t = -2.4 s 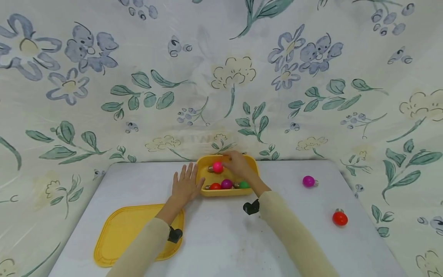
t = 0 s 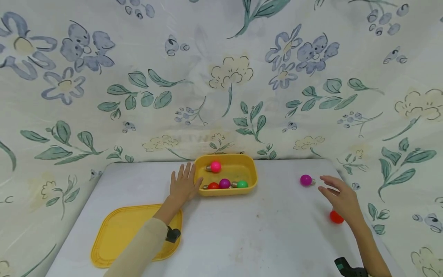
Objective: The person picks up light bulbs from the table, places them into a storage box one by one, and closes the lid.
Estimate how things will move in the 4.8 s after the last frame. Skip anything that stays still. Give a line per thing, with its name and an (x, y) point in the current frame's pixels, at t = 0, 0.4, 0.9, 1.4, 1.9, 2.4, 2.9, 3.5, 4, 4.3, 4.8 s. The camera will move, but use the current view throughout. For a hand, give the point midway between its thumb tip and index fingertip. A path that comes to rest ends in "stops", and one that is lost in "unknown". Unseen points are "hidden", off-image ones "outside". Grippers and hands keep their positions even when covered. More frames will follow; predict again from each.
red light bulb: (336, 217) (336, 217) (336, 217) (337, 216) (337, 215) (334, 213) (320, 199) (292, 184) (272, 173) (263, 167) (251, 163)
right hand: (306, 180) (319, 192) (324, 203) (322, 210) (322, 212) (320, 210) (307, 198) (280, 184) (260, 172) (250, 167) (239, 162)

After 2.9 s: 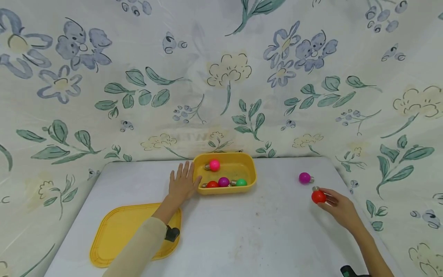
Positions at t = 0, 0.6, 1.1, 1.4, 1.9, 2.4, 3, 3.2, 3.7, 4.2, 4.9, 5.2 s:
red light bulb: (318, 196) (291, 182) (271, 172) (261, 166) (249, 161) (243, 161) (240, 162) (239, 163) (239, 166) (239, 166) (240, 170) (242, 169)
right hand: (305, 196) (279, 182) (259, 171) (249, 165) (238, 160) (232, 160) (229, 161) (228, 162) (227, 164) (227, 165) (228, 165) (230, 163)

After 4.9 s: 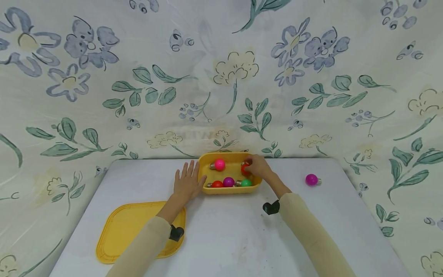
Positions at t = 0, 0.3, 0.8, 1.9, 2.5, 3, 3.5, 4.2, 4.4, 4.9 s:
purple light bulb: (312, 180) (312, 180) (312, 180) (312, 180) (313, 180) (311, 179) (305, 175) (283, 167) (277, 166) (261, 161)
right hand: (233, 164) (235, 162) (251, 156) (296, 171) (300, 176) (298, 177) (293, 173) (271, 165) (265, 164) (249, 160)

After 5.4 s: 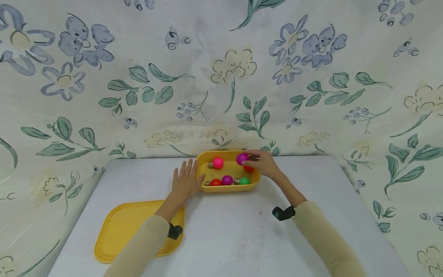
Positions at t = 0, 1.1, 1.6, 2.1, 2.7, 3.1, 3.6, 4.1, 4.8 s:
purple light bulb: (243, 159) (224, 167) (222, 169) (222, 171) stops
right hand: (232, 157) (212, 166) (211, 167) (210, 169) (210, 169) (210, 169) (210, 168) (210, 166) (216, 162)

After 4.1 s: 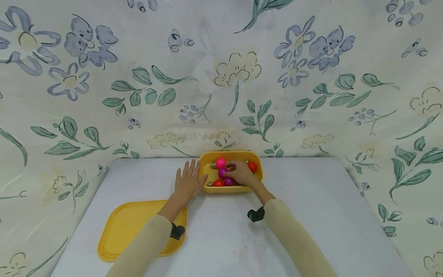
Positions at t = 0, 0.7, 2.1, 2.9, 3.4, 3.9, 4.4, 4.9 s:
yellow plastic lid: (143, 231) (143, 231) (143, 231) (141, 232) (143, 233) (150, 231) (162, 229) (186, 224)
left hand: (192, 167) (192, 168) (131, 202) (100, 217) unknown
right hand: (213, 169) (219, 166) (194, 211) (181, 218) (176, 225) (178, 219) (190, 217) (210, 209)

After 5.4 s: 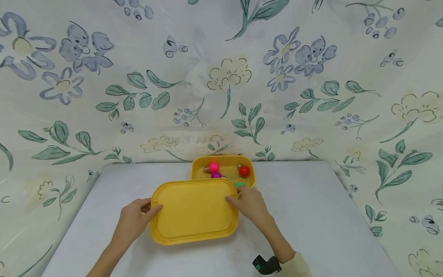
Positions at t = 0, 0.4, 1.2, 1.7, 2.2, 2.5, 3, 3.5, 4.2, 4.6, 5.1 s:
yellow plastic lid: (195, 211) (201, 201) (208, 191) (208, 193) (209, 192) (211, 189) (214, 186) (217, 183) (221, 182) (223, 182) (224, 180)
left hand: (150, 204) (154, 196) (157, 187) (158, 187) (159, 184) (160, 183) (164, 184) (168, 183) (175, 182) (177, 183) (179, 183)
right hand: (220, 198) (226, 187) (233, 183) (234, 180) (236, 179) (238, 177) (242, 174) (245, 174) (246, 177) stops

